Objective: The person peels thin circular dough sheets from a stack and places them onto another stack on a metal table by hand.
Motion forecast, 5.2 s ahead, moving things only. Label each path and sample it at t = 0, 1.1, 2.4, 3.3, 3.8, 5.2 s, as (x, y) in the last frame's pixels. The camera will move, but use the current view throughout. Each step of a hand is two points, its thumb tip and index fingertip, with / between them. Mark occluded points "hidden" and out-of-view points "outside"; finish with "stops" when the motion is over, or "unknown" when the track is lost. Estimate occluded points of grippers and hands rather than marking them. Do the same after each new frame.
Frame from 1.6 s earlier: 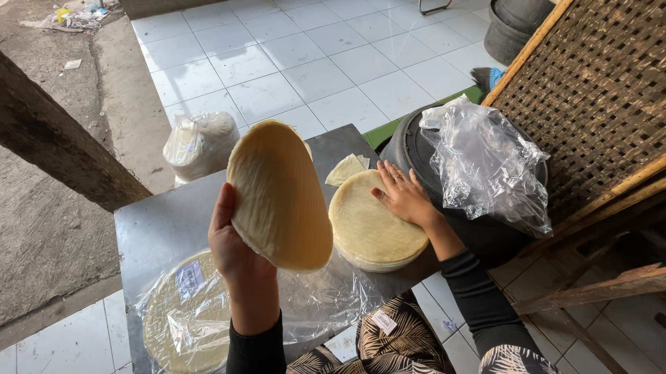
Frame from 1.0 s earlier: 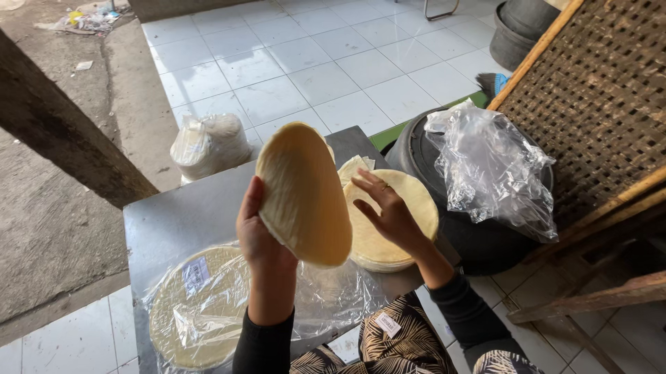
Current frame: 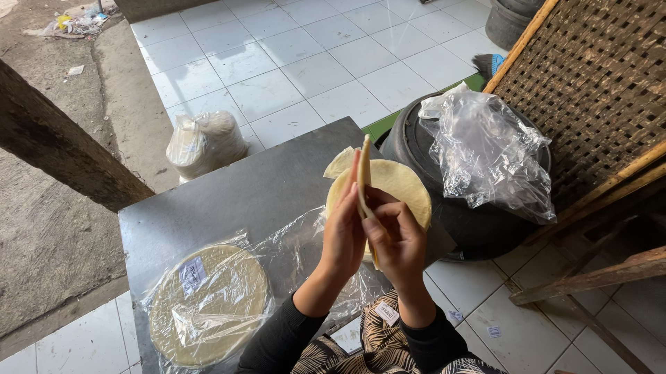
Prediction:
bunch of round dough sheets: (364, 182) (382, 199) (392, 193) (314, 189) (228, 195) (271, 186)
thin round dough sheet: hidden hidden hidden (439, 200) (421, 160) (369, 189)
left hand: (355, 187)/(359, 155) (380, 202)/(365, 166) (405, 214)/(399, 170) (241, 181)/(255, 176) (154, 207)/(161, 187) (212, 182)/(217, 171)
right hand: (371, 219)/(373, 213) (399, 218)/(398, 215) (413, 224)/(404, 199) (500, 190)/(481, 175) (480, 153)/(459, 142) (424, 182)/(415, 170)

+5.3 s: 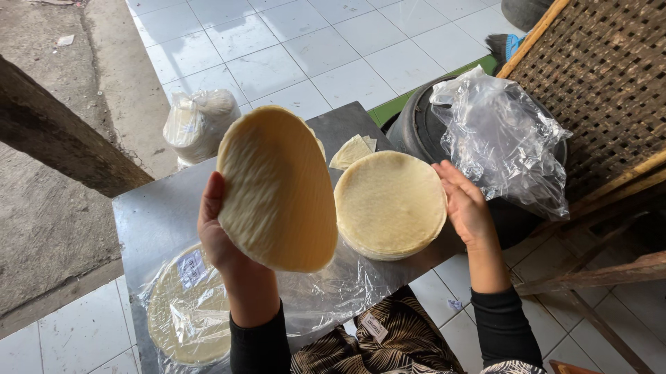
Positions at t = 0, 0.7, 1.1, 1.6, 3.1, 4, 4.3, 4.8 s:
bunch of round dough sheets: (278, 190) (367, 183) (379, 188) (392, 203) (397, 195) (398, 190) stops
left hand: (212, 184)/(218, 173) (329, 174)/(361, 157) (370, 189)/(369, 145) (401, 197)/(389, 160) (404, 215)/(393, 162) (415, 222)/(403, 169) (416, 225)/(402, 170) (424, 233)/(411, 171)
right hand: (447, 180)/(442, 162) (361, 216)/(356, 192) (376, 235)/(385, 212) (419, 220)/(412, 220) (418, 219)/(409, 216) (420, 228)/(408, 194) (420, 230)/(406, 196) (430, 228)/(407, 205)

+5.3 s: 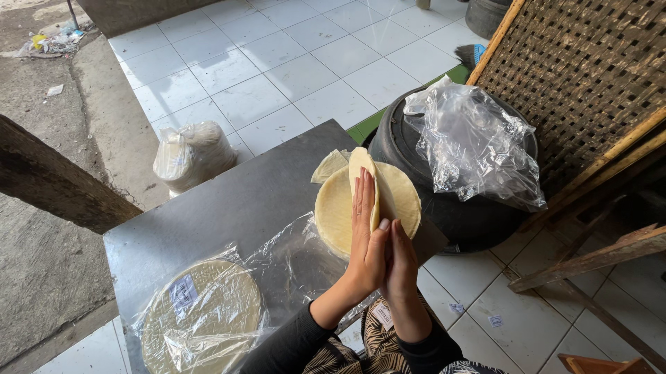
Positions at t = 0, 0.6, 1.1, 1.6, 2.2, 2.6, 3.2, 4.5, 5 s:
bunch of round dough sheets: (366, 192) (348, 209) (305, 199) (228, 200) (238, 201) (244, 203) (271, 202) (368, 196) (372, 197)
thin round dough sheet: hidden (398, 203) (411, 201) (483, 198) (357, 206) (363, 206) stops
left hand: (384, 226)/(368, 173) (309, 196)/(324, 192) (248, 191)/(260, 187) (161, 216)/(177, 199) (175, 209)/(190, 187) (182, 210)/(197, 195) (217, 201)/(232, 189) (364, 216)/(362, 168) (371, 221)/(365, 172)
right hand: (401, 223)/(380, 216) (436, 196)/(409, 182) (472, 196)/(451, 175) (532, 201)/(511, 167) (399, 180)/(375, 179) (410, 178)/(387, 178) (417, 180)/(410, 164) (376, 233)/(378, 196) (387, 235)/(384, 202)

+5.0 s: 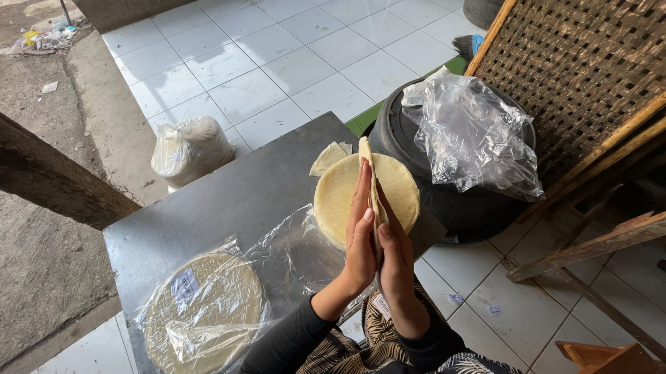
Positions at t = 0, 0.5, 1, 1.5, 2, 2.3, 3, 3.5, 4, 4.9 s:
bunch of round dough sheets: (370, 189) (363, 199) (268, 191) (225, 193) (236, 191) (239, 193) (258, 192) (261, 193) (264, 193) (268, 194)
thin round dough sheet: hidden (386, 208) (422, 194) (357, 179) (354, 200) (355, 202) (361, 199) (358, 200) (359, 200) (363, 202)
left hand: (370, 212)/(363, 164) (351, 194)/(363, 171) (208, 190)/(224, 171) (158, 203)/(165, 176) (174, 198)/(186, 176) (179, 197)/(190, 177) (201, 192)/(209, 175) (204, 192)/(216, 173) (206, 189)/(220, 172) (213, 189)/(230, 172)
right hand: (386, 227)/(382, 194) (407, 209)/(385, 196) (473, 180)/(456, 165) (417, 143)/(398, 143) (391, 173)/(381, 172) (383, 182)/(387, 171) (397, 170)/(396, 155) (377, 198)/(388, 186) (361, 229)/(373, 226) (344, 222)/(345, 185)

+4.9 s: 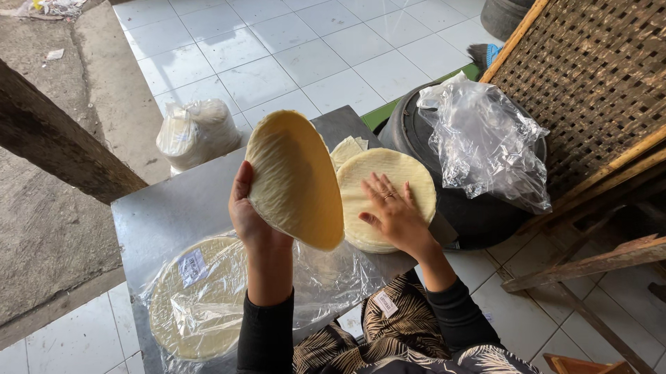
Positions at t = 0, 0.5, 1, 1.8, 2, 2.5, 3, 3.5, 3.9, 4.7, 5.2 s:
bunch of round dough sheets: (296, 180) (339, 182) (386, 186) (406, 184) (406, 187) (406, 197) (407, 192) (407, 191) (407, 189) (399, 193) (423, 198)
left hand: (242, 170)/(261, 154) (304, 165)/(326, 153) (366, 179)/(381, 149) (399, 198)/(397, 160) (393, 197)/(399, 162) (394, 203)/(401, 164) (395, 206)/(402, 165) (395, 208)/(402, 167) (403, 215)/(402, 165) (383, 203)/(404, 194) (438, 241)/(449, 196)
right hand: (361, 216)/(365, 179) (388, 200)/(389, 180) (388, 215)/(395, 185) (405, 219)/(409, 206) (404, 212)/(410, 207) (411, 212)/(412, 209) (409, 212)/(411, 206) (408, 211)/(408, 207) (403, 213)/(405, 206) (410, 213)/(406, 210) (452, 239)/(432, 210)

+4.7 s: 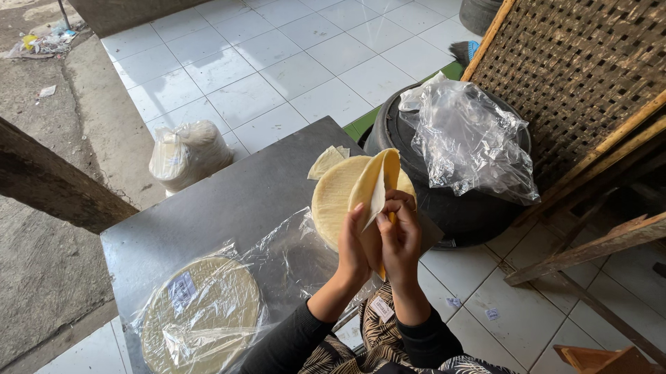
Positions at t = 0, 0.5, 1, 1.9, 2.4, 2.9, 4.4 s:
bunch of round dough sheets: (374, 197) (394, 200) (340, 205) (240, 191) (244, 192) (246, 191) (303, 183)
thin round dough sheet: hidden hidden (389, 209) (431, 148) (366, 198) stops
left hand: (358, 209)/(380, 197) (408, 242)/(417, 197) (313, 190)/(324, 185) (201, 197)/(211, 168) (202, 194)/(212, 168) (203, 193)/(213, 167) (248, 180)/(260, 168)
right hand: (384, 216)/(380, 214) (426, 239)/(408, 211) (427, 198)/(400, 182) (465, 125)/(441, 118) (351, 233)/(332, 212) (344, 244)/(327, 221) (382, 176)/(399, 148)

